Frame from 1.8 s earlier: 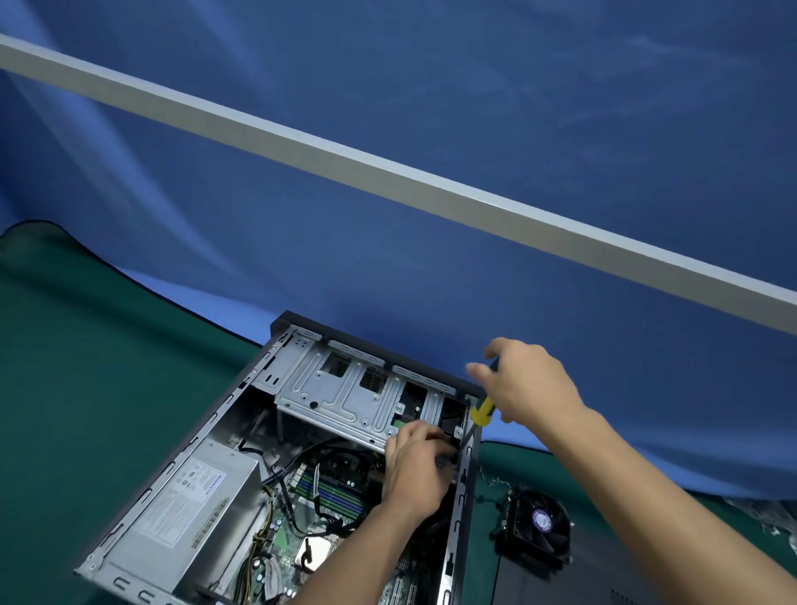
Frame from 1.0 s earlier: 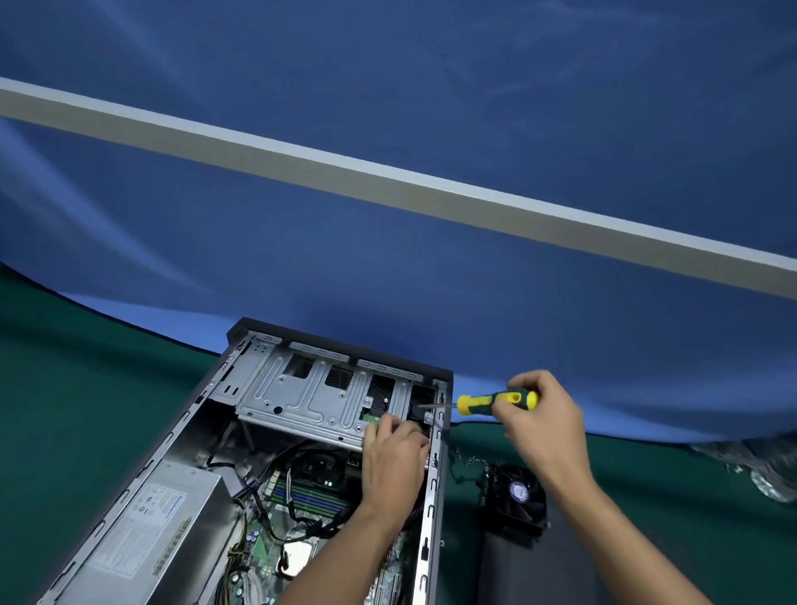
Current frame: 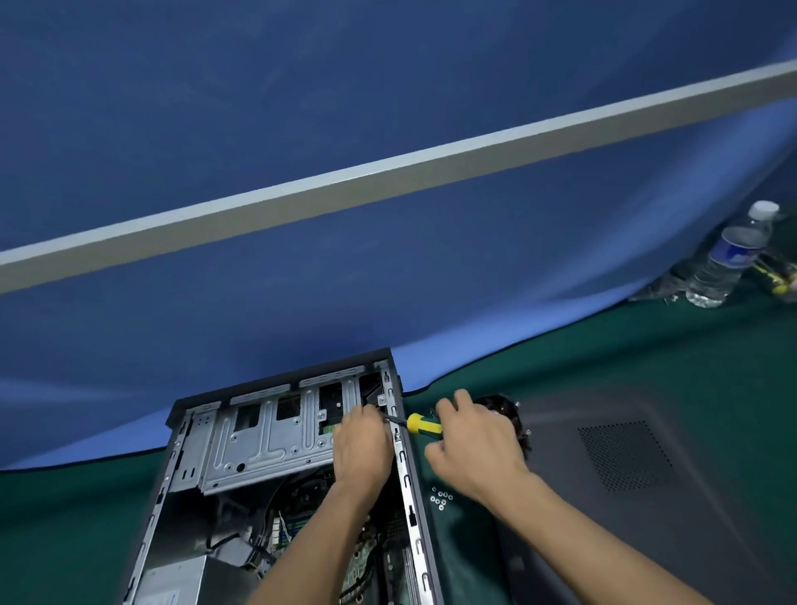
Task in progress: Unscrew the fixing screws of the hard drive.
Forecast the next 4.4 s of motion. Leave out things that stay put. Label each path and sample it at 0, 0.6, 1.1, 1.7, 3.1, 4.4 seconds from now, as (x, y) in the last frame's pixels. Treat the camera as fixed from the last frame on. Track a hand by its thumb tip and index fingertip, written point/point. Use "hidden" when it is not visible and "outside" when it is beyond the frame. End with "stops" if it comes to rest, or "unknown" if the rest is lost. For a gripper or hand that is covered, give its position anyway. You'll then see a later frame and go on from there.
yellow and green screwdriver: (418, 424) (428, 425) (423, 434) (425, 446) (475, 483) (421, 438)
hard drive: (331, 407) (331, 407) (331, 407) (331, 407) (331, 407) (353, 433)
left hand: (376, 417)/(379, 413) (379, 418)/(384, 427) (383, 424)/(381, 432) (387, 422)/(379, 429) (424, 429)/(421, 447) (363, 463)/(363, 462)
right hand: (434, 431)/(442, 413) (446, 434)/(454, 419) (440, 451)/(448, 435) (434, 474)/(433, 454) (464, 483)/(468, 493) (390, 422)/(417, 449)

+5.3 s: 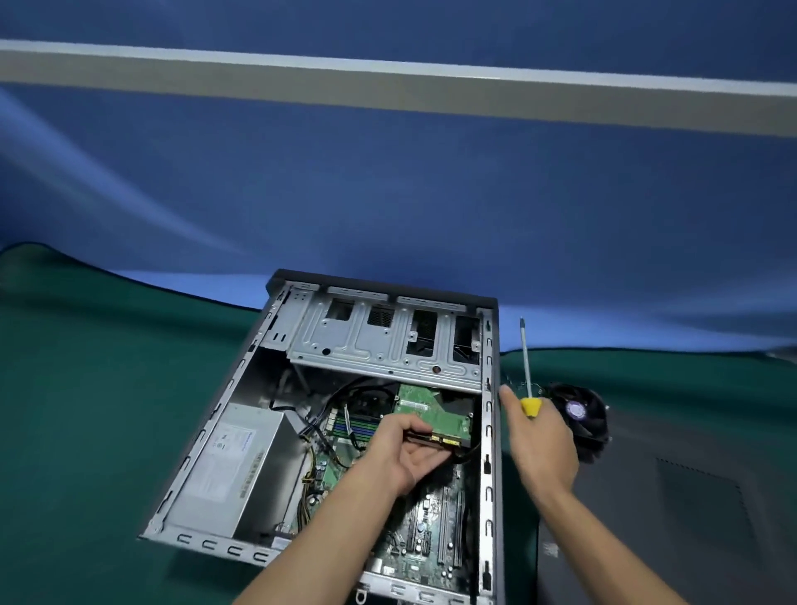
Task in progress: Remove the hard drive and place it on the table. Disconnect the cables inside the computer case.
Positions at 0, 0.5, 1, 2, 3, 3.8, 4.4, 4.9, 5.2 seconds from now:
yellow and green screwdriver: (530, 405) (498, 394) (522, 354) (671, 511) (609, 495) (587, 503) (521, 488) (522, 498) (522, 498)
hard drive: (435, 415) (400, 448) (439, 383) (602, 508) (620, 517) (600, 481) stops
left hand: (434, 436)/(433, 426) (381, 472)/(375, 460) (371, 380)/(404, 367) (575, 469)/(597, 469) (506, 445)/(509, 449) (510, 444)/(500, 447) (506, 444)/(499, 447) (515, 432)/(503, 428) (437, 417)/(441, 432)
right hand: (505, 386)/(517, 422) (481, 378)/(499, 398) (478, 340)/(491, 382) (602, 514)/(599, 486) (593, 498)/(603, 477) (568, 497)/(577, 490) (526, 471)/(522, 460) (502, 399)/(512, 421) (490, 375)/(494, 380)

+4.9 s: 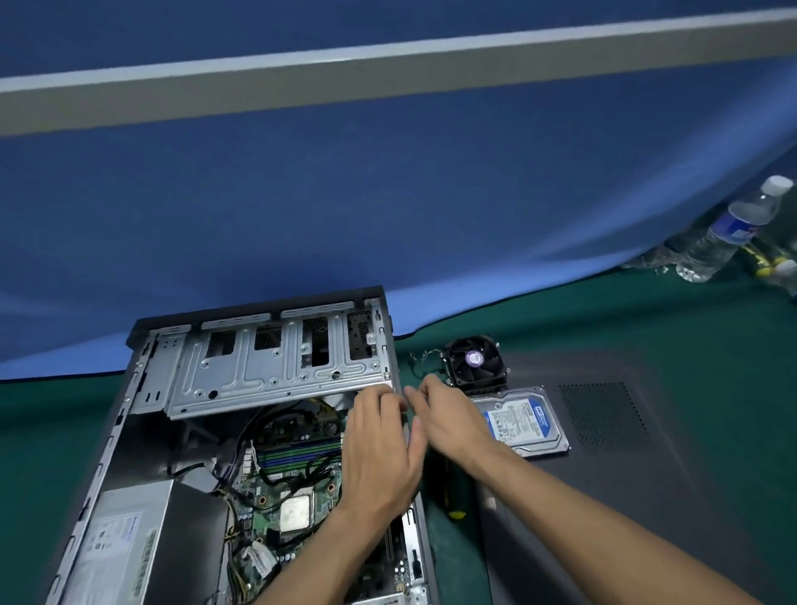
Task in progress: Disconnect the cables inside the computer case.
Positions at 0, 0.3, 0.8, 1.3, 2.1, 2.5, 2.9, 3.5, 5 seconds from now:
black SATA data cable with white tag: hidden (372, 436) (382, 433) (386, 431) (366, 386) (364, 401) (486, 384) (505, 384) (505, 410)
left hand: (414, 414)/(405, 413) (347, 422)/(356, 436) (361, 444)/(369, 428) (362, 435)/(369, 440) (317, 418)/(332, 429) (336, 406)/(351, 431) (427, 419)/(416, 416) (434, 445)/(425, 439) (298, 423)/(294, 434)
right hand: (404, 383)/(420, 400) (385, 363)/(396, 366) (395, 365)/(399, 381) (395, 365)/(398, 386) (392, 384)/(390, 379) (330, 373)/(325, 376) (478, 356)/(475, 402) (481, 390)/(482, 405) (396, 364)/(403, 380)

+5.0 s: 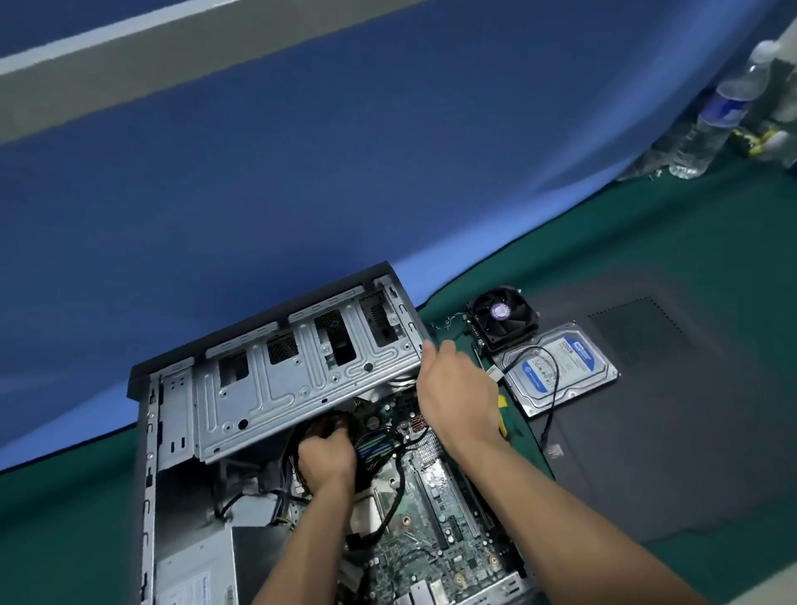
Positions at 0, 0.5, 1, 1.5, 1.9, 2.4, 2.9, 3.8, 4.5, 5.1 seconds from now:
black SATA power cable: (334, 427) (334, 423) (323, 417) (322, 413) (319, 423) (361, 437) (363, 350) (359, 295) (609, 255) (560, 342)
left hand: (338, 427)/(336, 438) (339, 432)/(338, 441) (339, 425)/(341, 426) (340, 416)/(342, 407) (341, 428)/(343, 433) (357, 418)/(321, 473) (335, 308)/(304, 395) (330, 283)/(324, 325) (474, 325)/(472, 357) (464, 346)/(472, 366)
right hand: (431, 338)/(439, 353) (431, 338)/(439, 350) (432, 336)/(439, 349) (431, 337)/(440, 351) (429, 337)/(438, 354) (422, 345)/(441, 337) (374, 406)/(373, 376) (365, 262)/(365, 281) (594, 218)/(616, 255) (542, 355)/(533, 350)

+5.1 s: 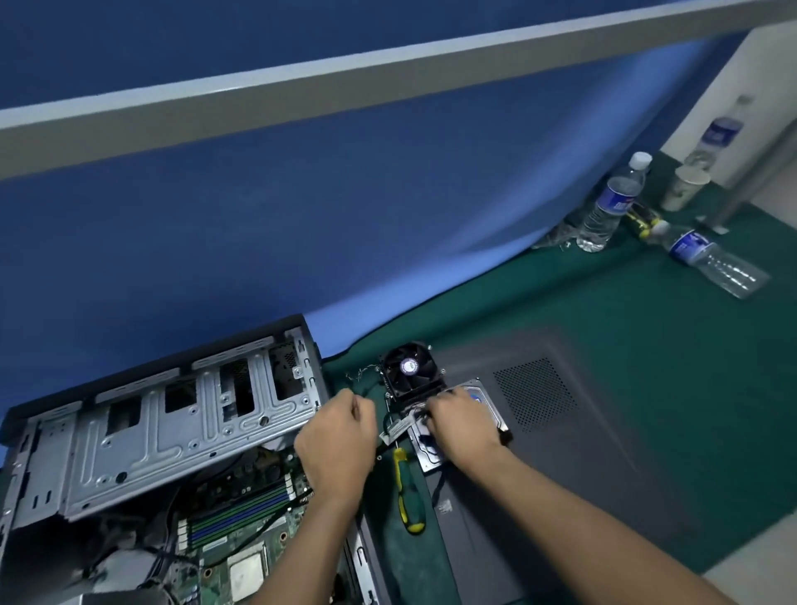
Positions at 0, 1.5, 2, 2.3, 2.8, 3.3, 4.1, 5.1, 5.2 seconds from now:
yellow and black power supply cable bundle: hidden (240, 475) (235, 473) (235, 471) (248, 463) (208, 486) (219, 477) (198, 475) (198, 475)
left hand: (358, 405)/(356, 428) (279, 463)/(272, 488) (272, 465)/(264, 495) (279, 446)/(260, 491) (294, 448)/(288, 491) (253, 495)/(236, 530) (237, 521)/(237, 506) (235, 528)/(227, 486) (234, 529)/(228, 486)
right hand: (437, 413)/(432, 407) (322, 395)/(336, 410) (322, 395)/(335, 413) (322, 395)/(334, 412) (323, 395)/(335, 411) (324, 397)/(341, 408) (248, 479)/(246, 499) (311, 457)/(307, 456) (318, 453)/(322, 461)

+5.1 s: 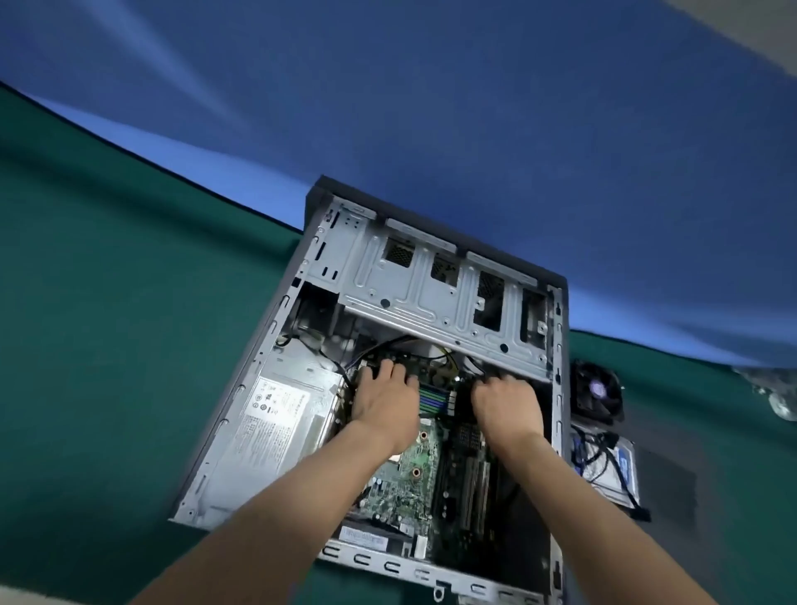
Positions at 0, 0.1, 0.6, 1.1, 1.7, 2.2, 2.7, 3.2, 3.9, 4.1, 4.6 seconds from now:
yellow and black power supply cable bundle: (405, 339) (405, 339) (405, 339) (405, 339) (404, 340) (423, 350) (419, 351) (357, 393) (367, 361) stops
left hand: (411, 405)/(411, 365) (408, 404)/(410, 365) (413, 404)/(410, 368) (406, 398)/(412, 366) (404, 378)/(408, 360) (420, 363)/(402, 367) (415, 353)/(409, 354) (435, 425)/(412, 432) (403, 421)/(394, 392) (390, 431)/(388, 401) (392, 425)/(386, 406)
right hand: (492, 400)/(480, 393) (495, 399)/(487, 407) (499, 401)/(490, 407) (497, 392)/(491, 382) (482, 396)/(469, 386) (463, 428)/(463, 411) (464, 434)/(462, 426) (465, 424)/(465, 403) (371, 347)/(376, 351) (363, 345)/(368, 353) (371, 347)/(367, 363)

